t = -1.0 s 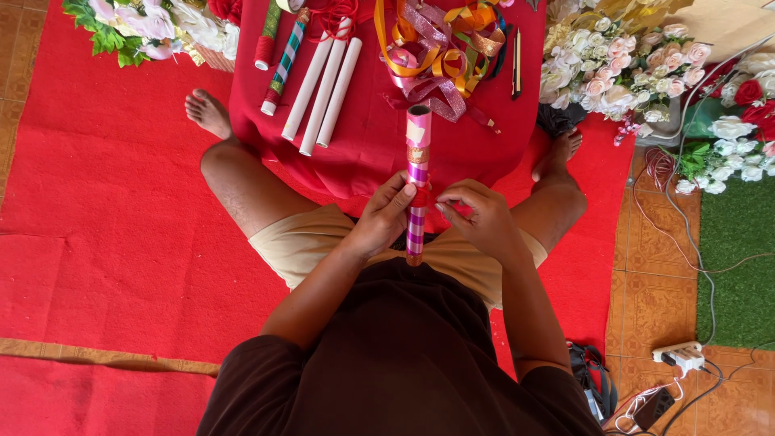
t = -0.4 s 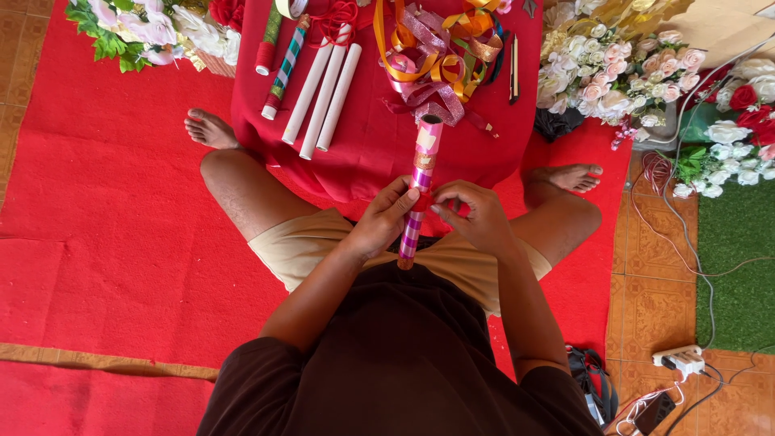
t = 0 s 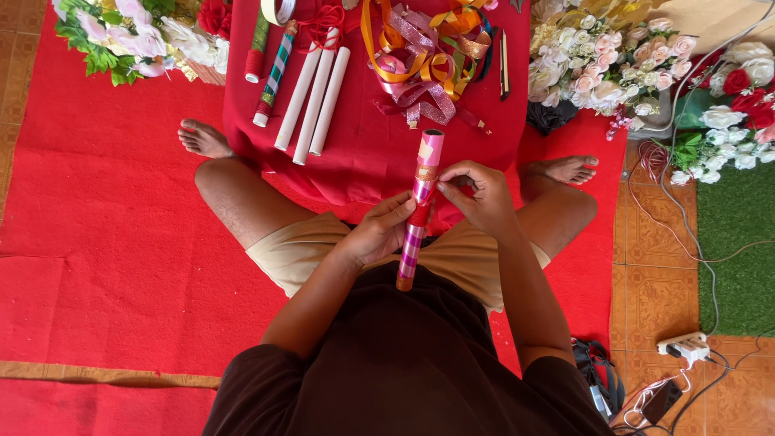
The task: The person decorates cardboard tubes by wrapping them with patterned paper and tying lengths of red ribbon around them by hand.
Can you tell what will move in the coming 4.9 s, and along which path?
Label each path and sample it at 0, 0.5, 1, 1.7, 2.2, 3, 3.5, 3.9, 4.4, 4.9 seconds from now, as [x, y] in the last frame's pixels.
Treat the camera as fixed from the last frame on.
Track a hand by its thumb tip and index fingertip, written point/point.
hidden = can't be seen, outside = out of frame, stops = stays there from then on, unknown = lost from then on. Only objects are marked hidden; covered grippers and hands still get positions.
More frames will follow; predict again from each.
pink and purple patterned cardboard tube: [420, 208] [417, 202] [416, 200] [417, 200] [418, 199] [425, 202] [434, 203] [435, 202] [436, 202] [428, 202]
short red ribbon: [420, 213] [418, 208] [418, 205] [417, 207] [420, 206] [429, 208] [443, 207] [444, 206] [443, 207] [432, 208]
left hand: [410, 206]/[428, 201] [409, 201]/[425, 197] [411, 194]/[424, 193] [411, 195]/[425, 192] [414, 197]/[427, 194] [423, 204]/[434, 196] [432, 209]/[440, 195] [434, 209]/[441, 194] [434, 208]/[441, 195] [423, 202]/[435, 197]
right hand: [439, 185]/[441, 179] [434, 195]/[434, 188] [432, 199]/[430, 189] [427, 197]/[431, 183] [428, 195]/[433, 191] [444, 198]/[444, 205] [451, 203]/[451, 208] [453, 201]/[456, 205] [448, 201]/[451, 209] [437, 196]/[446, 196]

